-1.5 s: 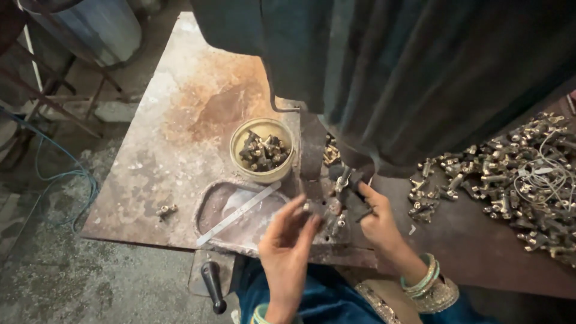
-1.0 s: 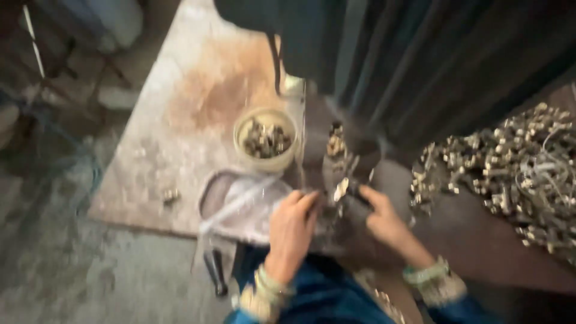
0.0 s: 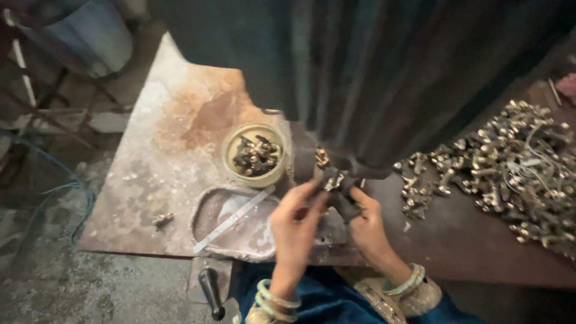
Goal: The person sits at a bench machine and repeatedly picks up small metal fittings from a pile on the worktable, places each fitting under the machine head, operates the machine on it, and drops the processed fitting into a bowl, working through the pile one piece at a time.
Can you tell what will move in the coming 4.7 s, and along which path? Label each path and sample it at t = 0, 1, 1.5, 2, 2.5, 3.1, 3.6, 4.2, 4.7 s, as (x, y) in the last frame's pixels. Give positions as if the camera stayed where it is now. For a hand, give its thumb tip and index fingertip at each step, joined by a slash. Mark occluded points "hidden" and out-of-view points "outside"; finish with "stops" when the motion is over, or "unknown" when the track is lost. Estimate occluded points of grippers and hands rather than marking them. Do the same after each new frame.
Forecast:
dark clamp handle with shiny metal tip: (343, 187) (340, 173) (338, 177) (334, 181) (338, 176) (344, 180) (339, 181) (337, 186) (337, 186)
small brass fitting: hidden (356, 270) (320, 220) (308, 219) (308, 219) (308, 219) (308, 219) (308, 219) (303, 226)
thin metal pin: hidden hidden hidden hidden hidden (270, 216) (304, 239) (313, 237) hidden
left hand: (322, 200)/(317, 183) (357, 254)/(365, 251) (327, 249)/(335, 224) (356, 225)/(353, 210) (351, 255)/(354, 247) (267, 225)/(269, 217) (299, 248)/(296, 242) (313, 240)/(306, 234) (303, 234)/(297, 221)
right hand: (341, 204)/(335, 190) (337, 187)/(326, 180) (339, 192)/(326, 186) (338, 206)/(333, 182) (347, 201)/(339, 180) (347, 210)/(337, 188) (343, 204)/(339, 183) (341, 208)/(331, 186) (341, 211)/(328, 188)

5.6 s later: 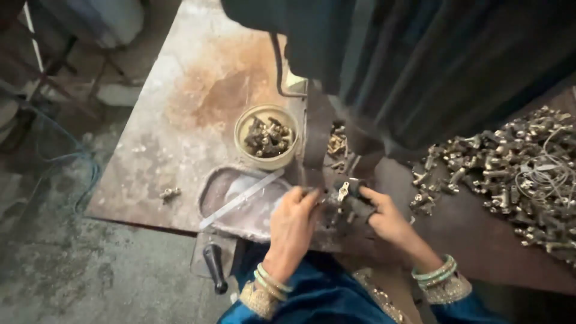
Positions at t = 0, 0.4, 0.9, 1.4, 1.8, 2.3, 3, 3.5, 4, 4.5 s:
dark clamp handle with shiny metal tip: (353, 191) (343, 212) (358, 182) (352, 175) (349, 167) (357, 165) (351, 169) (352, 181) (349, 179) (346, 177)
small brass fitting: (320, 195) (268, 145) hidden hidden hidden hidden hidden hidden hidden hidden
small brass fitting: hidden hidden hidden hidden (391, 199) (337, 204) (316, 207) stops
thin metal pin: hidden hidden hidden hidden hidden (371, 214) (374, 233) (275, 209) (275, 207) (308, 237)
left hand: (316, 220)/(317, 208) (275, 161)/(270, 146) (347, 194)/(342, 175) (418, 199)/(415, 191) (396, 196)/(385, 188) (353, 232)/(365, 209) (364, 255)/(369, 238) (274, 217)/(274, 210) (274, 211)/(273, 204) (305, 246)/(302, 240)
right hand: (355, 222)/(345, 202) (367, 237)/(346, 217) (352, 198)/(346, 181) (356, 199)/(347, 174) (350, 188)/(349, 167) (355, 185)/(340, 169) (358, 198)/(345, 173) (354, 204)/(341, 178) (348, 203)/(337, 183) (347, 199)/(333, 177)

